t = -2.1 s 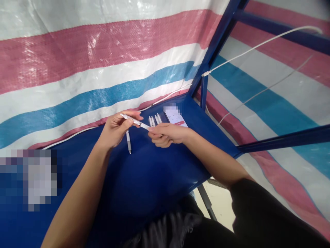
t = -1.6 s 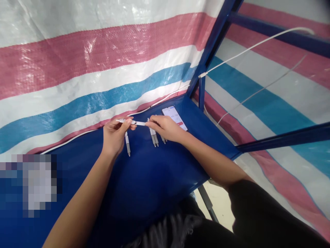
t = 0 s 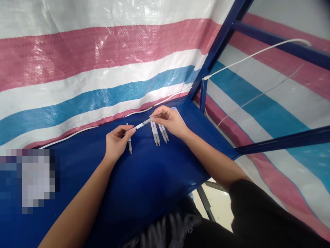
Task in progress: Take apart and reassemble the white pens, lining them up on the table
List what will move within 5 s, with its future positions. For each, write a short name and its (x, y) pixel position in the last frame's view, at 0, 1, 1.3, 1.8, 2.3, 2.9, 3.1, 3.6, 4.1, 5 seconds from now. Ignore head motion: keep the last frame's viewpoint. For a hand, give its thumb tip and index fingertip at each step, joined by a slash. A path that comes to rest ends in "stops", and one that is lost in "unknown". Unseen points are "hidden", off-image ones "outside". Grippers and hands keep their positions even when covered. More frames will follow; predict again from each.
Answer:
white pen with gray grip: (141, 125) (141, 122) (141, 126) (142, 129) (143, 130) (143, 131) (142, 132) (151, 121) (159, 123) (167, 123)
white pen with gray grip: (129, 141) (129, 141) (129, 141) (129, 141) (129, 141) (129, 141) (129, 141) (129, 141) (129, 141) (137, 135)
left hand: (135, 129)/(133, 127) (133, 128)/(134, 127) (135, 130)/(137, 129) (138, 132)/(139, 131) (139, 132)/(140, 131) (138, 132)/(139, 131) (137, 132)/(138, 131) (154, 118)/(149, 111) (136, 121)/(131, 119) (140, 128)/(136, 120)
right hand: (150, 120)/(154, 116) (160, 107)/(164, 103) (152, 117)/(156, 114) (150, 118)/(153, 118) (148, 128)/(148, 122) (146, 130)/(150, 133) (146, 128)/(153, 138) (147, 128)/(150, 113) (154, 122)/(153, 107) (163, 122)/(158, 108)

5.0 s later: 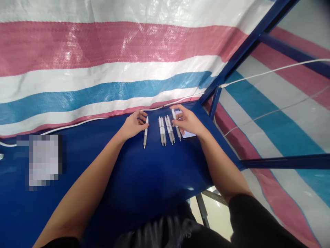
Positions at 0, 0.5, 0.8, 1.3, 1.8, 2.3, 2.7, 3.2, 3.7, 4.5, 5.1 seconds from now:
white pen with gray grip: (176, 125) (187, 114) (177, 120) (178, 121) (177, 125) (177, 125) (175, 128) (175, 129) (178, 129) stops
white pen with gray grip: (146, 132) (146, 131) (144, 130) (141, 130) (141, 129) (141, 129) (141, 129) (142, 129) (156, 121) (157, 123) (158, 120)
left hand: (148, 126)/(146, 117) (148, 122)/(148, 115) (147, 121)/(148, 114) (146, 119)/(147, 114) (146, 118)/(147, 113) (146, 118)/(147, 113) (146, 118)/(147, 114) (147, 118)/(147, 114) (152, 114)/(148, 108) (149, 119)/(147, 125) (147, 117)/(146, 123)
right hand: (172, 123)/(170, 108) (180, 109)/(184, 95) (172, 118)/(172, 103) (173, 117)/(173, 102) (174, 122)/(170, 109) (175, 124)/(169, 112) (170, 125)/(167, 112) (171, 124)/(169, 117) (153, 130)/(162, 139) (160, 126)/(168, 131) (163, 122)/(166, 121)

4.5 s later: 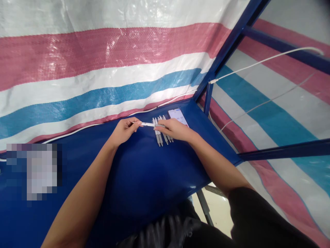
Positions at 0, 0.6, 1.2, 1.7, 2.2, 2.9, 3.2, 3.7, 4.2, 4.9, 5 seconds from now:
white pen with gray grip: (150, 125) (150, 121) (150, 116) (149, 114) (148, 114) (150, 118) (150, 121) (147, 121) (144, 120) (144, 128) (145, 128)
left hand: (142, 121)/(141, 127) (141, 119)/(141, 125) (141, 119)/(141, 123) (140, 118)/(139, 123) (139, 117)/(139, 124) (141, 119)/(141, 125) (141, 118)/(140, 125) (139, 116)/(139, 123) (144, 114)/(135, 107) (146, 117)/(140, 112) (146, 118)/(140, 113)
right hand: (153, 127)/(163, 131) (157, 122)/(160, 121) (162, 110)/(162, 109) (170, 102)/(170, 99) (165, 107)/(166, 105) (156, 118)/(163, 121) (156, 120)/(160, 123) (154, 121)/(158, 128) (147, 130)/(155, 139) (160, 125)/(166, 124) (160, 126)/(165, 124)

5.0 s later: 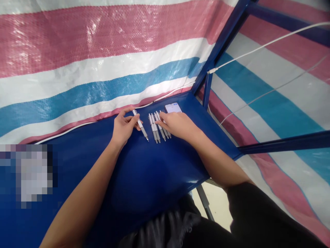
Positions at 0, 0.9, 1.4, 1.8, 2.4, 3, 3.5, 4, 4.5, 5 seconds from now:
white pen with gray grip: (169, 133) (163, 119) (162, 121) (157, 124) (153, 127) (156, 127) (154, 127) (151, 127) (151, 126) (151, 123)
white pen with gray grip: (141, 125) (141, 129) (141, 132) (141, 131) (137, 132) stops
white pen with gray grip: (153, 130) (153, 130) (153, 130) (147, 130) (143, 132) stops
white pen with gray grip: (156, 129) (156, 129) (156, 129) (149, 130) (145, 131) stops
white pen with gray grip: (161, 130) (158, 126) (156, 127) (152, 129) (148, 131) stops
white pen with gray grip: (164, 131) (160, 124) (159, 125) (155, 127) (151, 129) stops
left hand: (141, 114)/(135, 109) (143, 119)/(139, 113) (143, 120)/(139, 116) (142, 120)/(138, 116) (139, 120)/(136, 117) (137, 120)/(134, 118) (138, 119)/(136, 116) (137, 118)/(137, 119) (137, 119)/(137, 118) (137, 118)/(137, 113)
right hand: (156, 122)/(162, 120) (159, 129)/(159, 123) (159, 130)/(159, 125) (158, 133)/(155, 126) (155, 134)/(149, 124) (157, 133)/(152, 120) (156, 134)/(152, 119) (153, 135)/(150, 124) (154, 134)/(150, 123) (153, 130)/(150, 126)

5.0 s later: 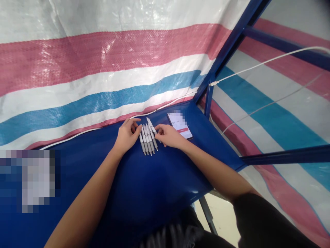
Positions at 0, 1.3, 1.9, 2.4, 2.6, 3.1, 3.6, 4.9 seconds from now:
white pen with gray grip: (154, 131) (154, 133) (151, 128) (148, 125) (147, 123) (145, 124) (144, 123) (146, 127)
left hand: (141, 125)/(141, 121) (145, 131)/(143, 134) (138, 128)/(137, 134) (137, 126)/(137, 132) (136, 125)/(133, 136) (132, 123)/(133, 133) (131, 122)/(132, 132) (137, 127)/(135, 133)
right hand: (156, 137)/(153, 133) (155, 136)/(164, 138) (155, 128)/(160, 128) (156, 121)/(160, 124) (156, 119)/(157, 118) (160, 119)/(161, 116) (164, 115)/(167, 113) (151, 126)/(156, 129)

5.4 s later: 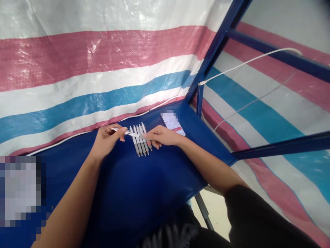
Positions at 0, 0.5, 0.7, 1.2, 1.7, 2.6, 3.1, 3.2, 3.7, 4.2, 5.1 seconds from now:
white pen with gray grip: (134, 135) (153, 136) (154, 134) (156, 128) (155, 132) (156, 128) (156, 128) (157, 128) (156, 129) stops
white pen with gray grip: (144, 141) (144, 141) (144, 141) (144, 141) (144, 141) (144, 141) (144, 141) (144, 141) (144, 141) (144, 141) (141, 128)
left hand: (129, 128)/(125, 138) (140, 124)/(140, 130) (141, 122)/(140, 127) (145, 125)/(143, 121) (146, 125)/(144, 122) (146, 122)/(142, 124) (148, 123)/(145, 123) (148, 123)/(145, 123) (147, 122)/(146, 122) (151, 126)/(148, 125) (140, 114)/(140, 113)
right hand: (141, 135)/(149, 143) (147, 135)/(143, 119) (149, 131)/(146, 119) (152, 126)/(150, 115) (151, 130)/(148, 119) (152, 126)/(151, 112) (152, 124)/(151, 111) (152, 124)/(151, 112) (152, 126)/(150, 112) (154, 126)/(151, 113) (154, 126)/(151, 117)

